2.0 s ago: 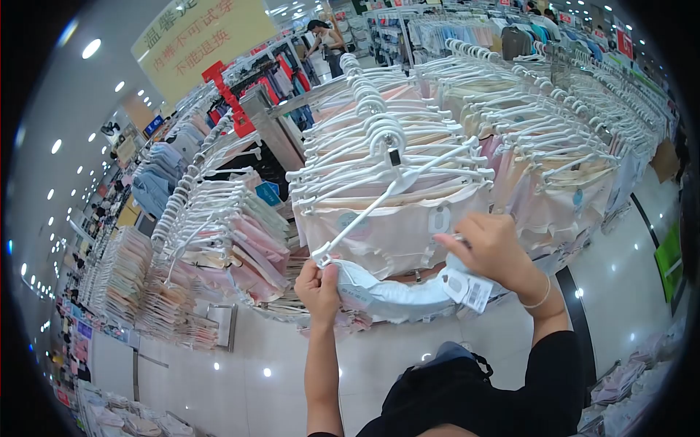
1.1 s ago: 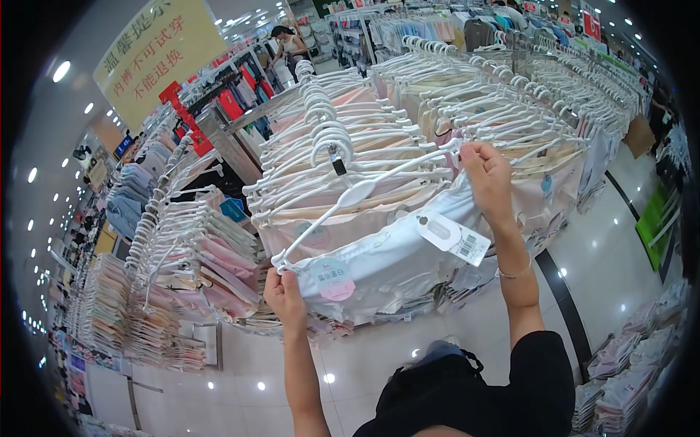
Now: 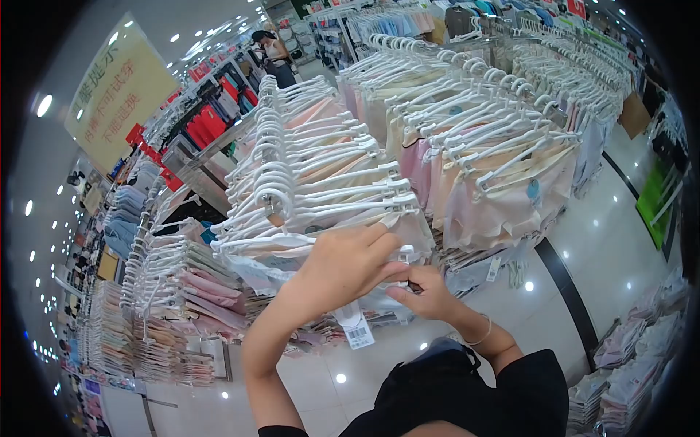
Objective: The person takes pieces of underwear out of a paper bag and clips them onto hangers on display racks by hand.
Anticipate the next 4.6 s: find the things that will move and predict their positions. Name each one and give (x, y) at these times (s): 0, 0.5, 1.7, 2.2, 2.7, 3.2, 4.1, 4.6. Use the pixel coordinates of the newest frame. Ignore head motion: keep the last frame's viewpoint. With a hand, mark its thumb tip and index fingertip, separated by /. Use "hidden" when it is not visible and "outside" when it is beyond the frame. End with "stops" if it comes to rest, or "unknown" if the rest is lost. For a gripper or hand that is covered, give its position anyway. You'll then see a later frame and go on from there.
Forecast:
light blue underwear: (262, 274) (270, 258) (333, 271) (333, 271) hidden hidden hidden hidden
white clip hanger: (287, 250) (285, 238) (303, 237) hidden hidden hidden hidden hidden
left hand: (400, 270)/(394, 249) (398, 273)/(384, 258) (394, 352)/(396, 351) (596, 335)/(592, 330) (618, 297)/(614, 293) (630, 227)/(628, 230) (646, 162)/(646, 162) (641, 138)/(641, 137)
right hand: (391, 292)/(394, 284) (409, 280)/(412, 272) (532, 387)/(536, 386) (557, 383)/(556, 385) (561, 379)/(558, 381) (594, 345)/(591, 347) (646, 244)/(644, 246) (634, 259)/(633, 260)

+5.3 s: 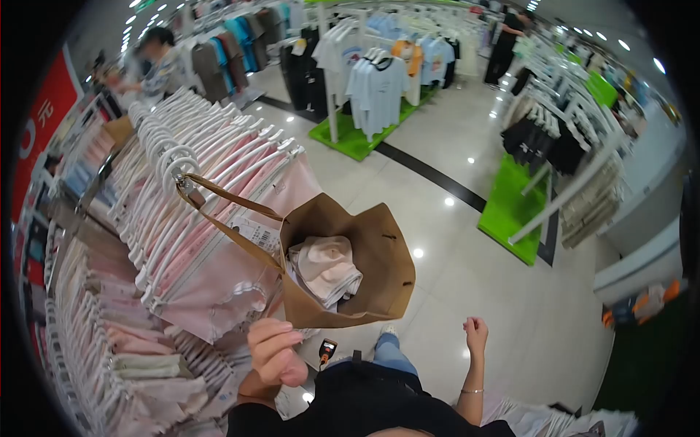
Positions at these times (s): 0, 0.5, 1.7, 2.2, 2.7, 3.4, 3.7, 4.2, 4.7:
pale pink underwear: (326, 265) (326, 265) (330, 281) (361, 397) outside hidden hidden hidden hidden
left hand: (297, 377)/(295, 348) (348, 256)/(323, 255) (324, 271)/(322, 267) (329, 433)/(319, 421) outside outside outside outside outside
right hand: (469, 320)/(467, 321) (444, 273)/(443, 274) (448, 292)/(447, 296) (429, 323)/(430, 322) (418, 412)/(417, 406) (384, 406)/(386, 400) (382, 390)/(385, 381) (365, 360)/(367, 354) (362, 428)/(357, 428)

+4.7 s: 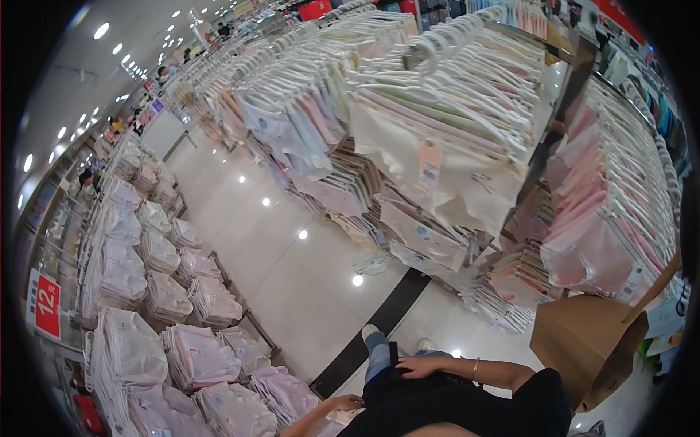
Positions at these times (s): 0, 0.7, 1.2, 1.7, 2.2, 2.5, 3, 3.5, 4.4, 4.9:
pale pink underwear: hidden (281, 380) (274, 346) (269, 316) (254, 302) (227, 290) (214, 276) (216, 269) (192, 243) (192, 245)
left hand: (361, 406)/(365, 408) (290, 371)/(292, 373) (275, 334)/(272, 341) (266, 303)/(265, 309) (259, 292)/(264, 291) (236, 280)/(241, 280) (221, 265)/(226, 268) (224, 260)/(227, 264) (201, 240)/(207, 243) (201, 244)/(204, 245)
right hand: (402, 377)/(396, 369) (378, 310)/(378, 311) (431, 336)/(430, 339) (395, 264)/(396, 269) (323, 247)/(328, 249) (296, 247)/(301, 248) (272, 237)/(276, 237) (278, 214)/(282, 215) (246, 226)/(248, 228) (238, 260)/(239, 261)

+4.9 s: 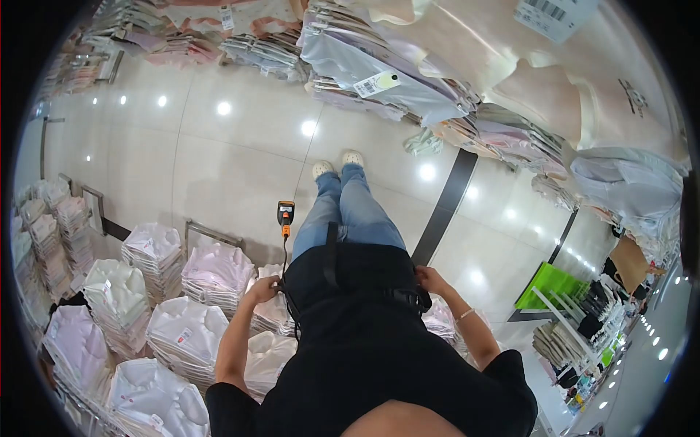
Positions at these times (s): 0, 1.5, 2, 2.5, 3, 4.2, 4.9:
pale pink underwear: (270, 306) (257, 184) (176, 188) (180, 143) (281, 169) (326, 64) (81, 98)
left hand: (283, 289)/(284, 283) (201, 158)/(217, 164) (159, 171)/(169, 162) (163, 141)/(169, 148) (263, 163)/(299, 88) (277, 111)/(313, 85) (66, 106)/(76, 104)
right hand: (416, 279)/(415, 277) (336, 217)/(323, 172) (187, 162)/(188, 158) (217, 93)/(223, 88) (285, 107)/(312, 133) outside (115, 9)/(132, 22)

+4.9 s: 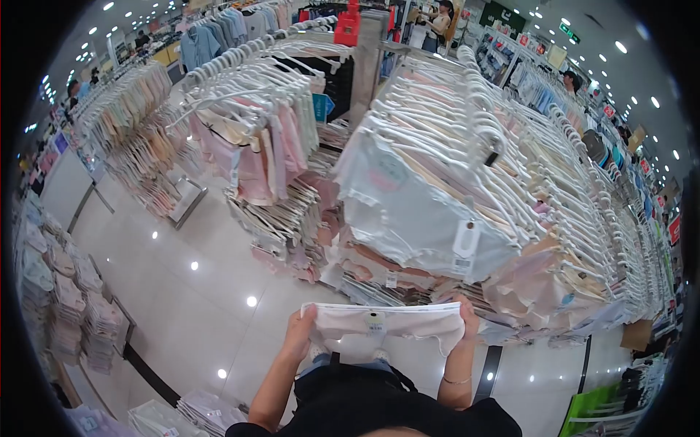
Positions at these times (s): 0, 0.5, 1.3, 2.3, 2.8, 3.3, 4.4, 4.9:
pale pink underwear: (381, 327) (321, 306) (257, 226) (173, 161) (181, 163) (174, 164) (167, 167) (167, 150)
white clip hanger: (199, 103) (199, 103) (199, 103) (199, 103) (199, 103) (177, 126) (176, 135) (166, 193)
left hand: (313, 308)/(324, 313) (248, 274)/(262, 280) (182, 218)/(201, 231) (191, 168)/(187, 168) (177, 148)/(178, 157) (173, 148)/(176, 158) (176, 156)/(177, 157) (175, 146)/(177, 141)
right hand: (463, 304)/(460, 312) (420, 280)/(395, 276) (348, 213)/(342, 228) (267, 178)/(260, 188) (164, 158)/(164, 140) (176, 130)/(177, 121) (147, 167)/(136, 160) (155, 194)/(165, 179)

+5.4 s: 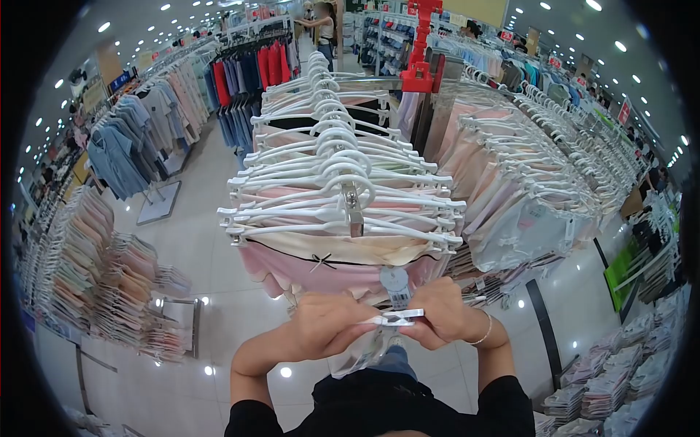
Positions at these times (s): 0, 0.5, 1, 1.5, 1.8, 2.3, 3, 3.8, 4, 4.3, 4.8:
pale pink underwear: (364, 350) (365, 330) (379, 347) (359, 356) (333, 364) (327, 354) (358, 350) (342, 375) (336, 379) (353, 374) (396, 361)
white clip hanger: (407, 315) (389, 309) (418, 314) (407, 337) (376, 329) (332, 320) (334, 314) (305, 347) (314, 344) (328, 347) (364, 334)
left hand: (371, 323)/(375, 314) (378, 326)/(379, 302) (386, 331)/(376, 318) (361, 358)/(366, 335) (273, 343)/(294, 332) (233, 338)/(262, 329) (256, 347)/(273, 353) (281, 387)/(283, 386) (282, 393)/(284, 390) (294, 394)/(298, 389) (307, 358)/(307, 350)
right hand: (398, 331)/(408, 312) (383, 326)/(391, 305) (425, 384)/(412, 336) (356, 373)/(347, 352) (371, 368)/(377, 362) (402, 342)/(404, 336) (430, 314)/(429, 314) (394, 347)/(403, 347) (375, 343)/(385, 342) (406, 337)/(420, 332) (382, 345)/(398, 340)

